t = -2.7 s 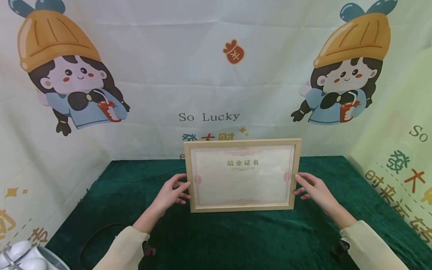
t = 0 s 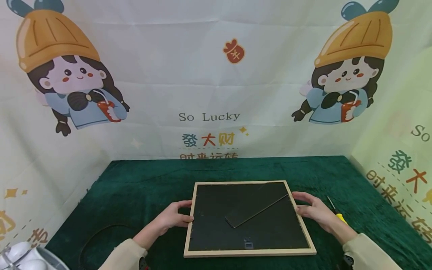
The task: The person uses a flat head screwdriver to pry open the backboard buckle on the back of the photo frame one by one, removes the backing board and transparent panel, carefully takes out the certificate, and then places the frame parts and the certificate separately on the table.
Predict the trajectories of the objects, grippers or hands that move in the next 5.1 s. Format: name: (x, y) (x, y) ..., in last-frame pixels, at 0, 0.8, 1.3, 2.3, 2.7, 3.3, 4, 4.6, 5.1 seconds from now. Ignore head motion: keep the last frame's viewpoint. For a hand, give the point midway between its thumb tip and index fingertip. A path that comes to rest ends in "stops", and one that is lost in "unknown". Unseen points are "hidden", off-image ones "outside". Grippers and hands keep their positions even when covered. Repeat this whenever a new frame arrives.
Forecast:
left hand: (192, 204) (192, 204) (193, 220) (187, 205) (190, 196) (202, 200) (205, 189) (205, 188) (205, 199)
right hand: (283, 196) (282, 193) (276, 179) (290, 190) (292, 205) (277, 212) (275, 216) (271, 208) (290, 209)

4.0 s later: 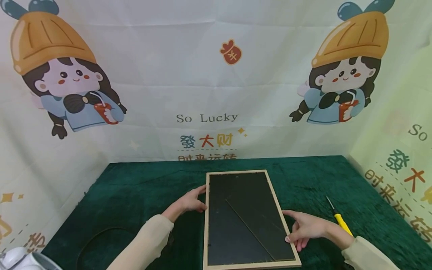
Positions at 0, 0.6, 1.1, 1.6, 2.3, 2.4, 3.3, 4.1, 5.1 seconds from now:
yellow-handled flat head screwdriver: (339, 218) (339, 218) (339, 218) (337, 219) (335, 197) (332, 193) (279, 164) (237, 173) (225, 177)
left hand: (203, 191) (203, 190) (203, 201) (202, 212) (203, 208) stops
right hand: (274, 217) (270, 208) (289, 210) (329, 224) (328, 188) (326, 183) (278, 154) (238, 163) (227, 168)

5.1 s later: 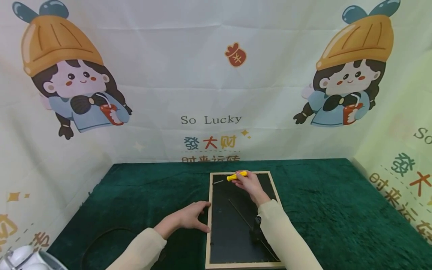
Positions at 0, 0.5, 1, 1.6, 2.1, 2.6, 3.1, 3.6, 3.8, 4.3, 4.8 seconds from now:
yellow-handled flat head screwdriver: (231, 178) (226, 175) (211, 170) (223, 167) (237, 193) (249, 215) (244, 231) (240, 233) stops
left hand: (207, 209) (208, 210) (208, 209) (208, 209) (208, 209) (208, 209) (209, 210) (208, 216) stops
right hand: (230, 169) (223, 168) (204, 166) (217, 160) (232, 183) (247, 201) (243, 216) (240, 220) stops

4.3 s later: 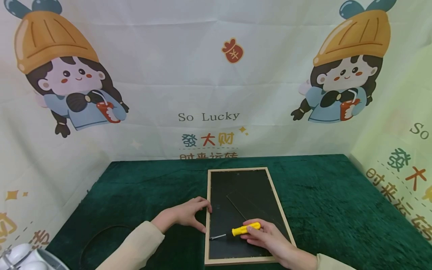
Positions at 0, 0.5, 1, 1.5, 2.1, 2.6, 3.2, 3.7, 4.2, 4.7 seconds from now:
yellow-handled flat head screwdriver: (236, 231) (235, 231) (235, 230) (232, 229) (221, 227) (210, 224) (199, 222) (206, 221) (254, 198) (286, 199)
left hand: (205, 215) (205, 215) (205, 208) (207, 198) stops
right hand: (237, 218) (236, 217) (235, 216) (231, 215) (216, 217) (202, 217) (191, 217) (198, 214) (248, 183) (282, 186)

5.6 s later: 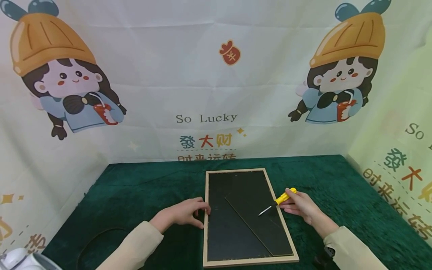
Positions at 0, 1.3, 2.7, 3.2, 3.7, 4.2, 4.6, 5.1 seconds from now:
wooden photo frame: (242, 212) (243, 213) (249, 216) (244, 221) (245, 223) (244, 222) (244, 221) (244, 216)
yellow-handled flat head screwdriver: (279, 201) (299, 220) (305, 222) (303, 202) (300, 204) (304, 230) (298, 213) (294, 203)
left hand: (203, 215) (193, 181) (188, 185) (181, 209) (183, 203) (190, 196) (189, 204) (189, 207)
right hand: (275, 189) (294, 206) (300, 204) (294, 185) (291, 186) (290, 206) (287, 194) (284, 185)

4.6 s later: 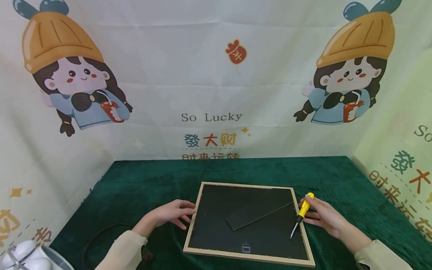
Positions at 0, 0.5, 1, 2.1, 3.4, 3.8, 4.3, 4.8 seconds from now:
wooden photo frame: (248, 221) (247, 215) (247, 207) (246, 203) stops
yellow-handled flat head screwdriver: (302, 214) (298, 204) (294, 196) (292, 185) (224, 177) (221, 177) (220, 178) (215, 175)
left hand: (193, 202) (193, 205) (195, 198) (196, 211) (195, 218) (195, 214) stops
right hand: (291, 194) (288, 185) (285, 179) (285, 169) (226, 169) (223, 169) (223, 170) (215, 165)

